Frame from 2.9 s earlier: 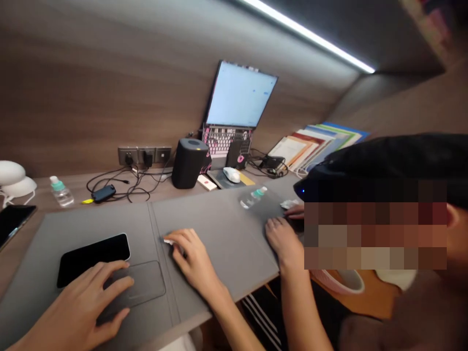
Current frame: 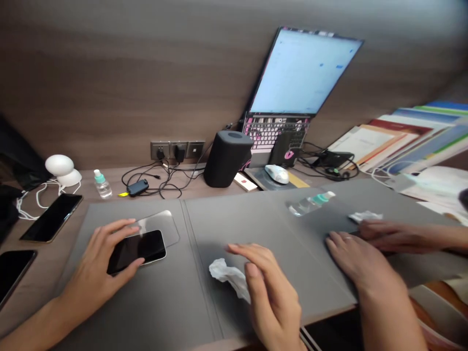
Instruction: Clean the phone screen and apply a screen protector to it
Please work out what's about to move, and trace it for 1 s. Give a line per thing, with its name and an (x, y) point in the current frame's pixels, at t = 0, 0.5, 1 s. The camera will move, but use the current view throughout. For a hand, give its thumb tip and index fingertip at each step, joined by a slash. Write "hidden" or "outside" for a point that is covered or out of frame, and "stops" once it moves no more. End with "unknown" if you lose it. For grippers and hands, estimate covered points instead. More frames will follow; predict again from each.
clear glass screen protector: (146, 235) (132, 230) (131, 245)
left hand: (136, 253)/(137, 229) (117, 246)/(127, 239) (108, 253)/(98, 220)
right hand: (245, 259)/(226, 243) (153, 213)/(142, 233) (156, 225)/(150, 221)

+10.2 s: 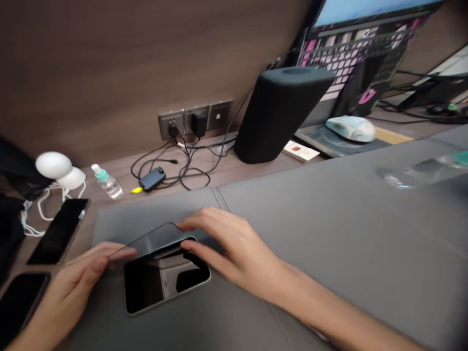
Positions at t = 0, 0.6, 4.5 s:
clear glass screen protector: (146, 248) (153, 285) (125, 248)
left hand: (106, 252)/(125, 257) (120, 260)/(150, 262) (93, 259)/(128, 232)
right hand: (186, 241)/(179, 229) (182, 245)/(170, 235) unknown

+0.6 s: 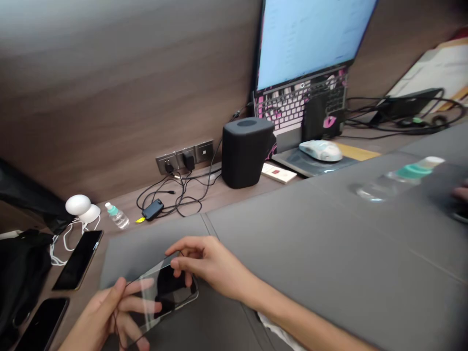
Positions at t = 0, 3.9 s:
clear glass screen protector: (152, 296) (133, 268)
left hand: (128, 274)/(154, 283) (110, 275)/(136, 255)
right hand: (171, 261)/(165, 255) outside

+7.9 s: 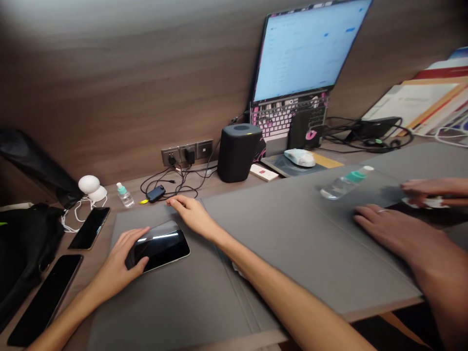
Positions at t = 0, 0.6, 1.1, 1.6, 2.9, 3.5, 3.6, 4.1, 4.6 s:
clear glass screen protector: (156, 241) (161, 249) stops
left hand: (144, 254)/(148, 229) (145, 264)/(153, 231) (147, 265)/(157, 235) (148, 266)/(158, 238) stops
right hand: (170, 201)/(164, 204) (189, 234)/(177, 234) (186, 239)/(178, 235) (186, 240)/(179, 235) (182, 242)/(175, 231) (180, 233)/(177, 232) (181, 236)/(177, 232) stops

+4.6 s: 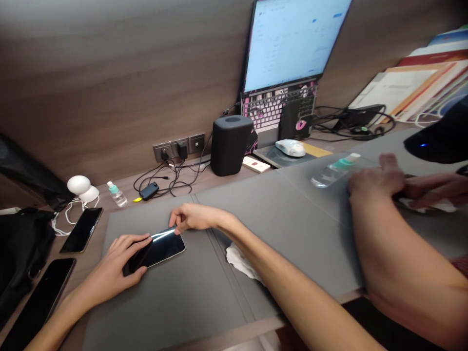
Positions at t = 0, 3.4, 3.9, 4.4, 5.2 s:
clear glass screen protector: (154, 250) (151, 256) (149, 260) (149, 259) (155, 251)
left hand: (142, 264)/(152, 240) (151, 276)/(152, 243) (149, 274)/(149, 237) (153, 277)/(146, 234) (154, 272)/(149, 231)
right hand: (177, 236)/(172, 230) (313, 193)/(329, 197) unknown

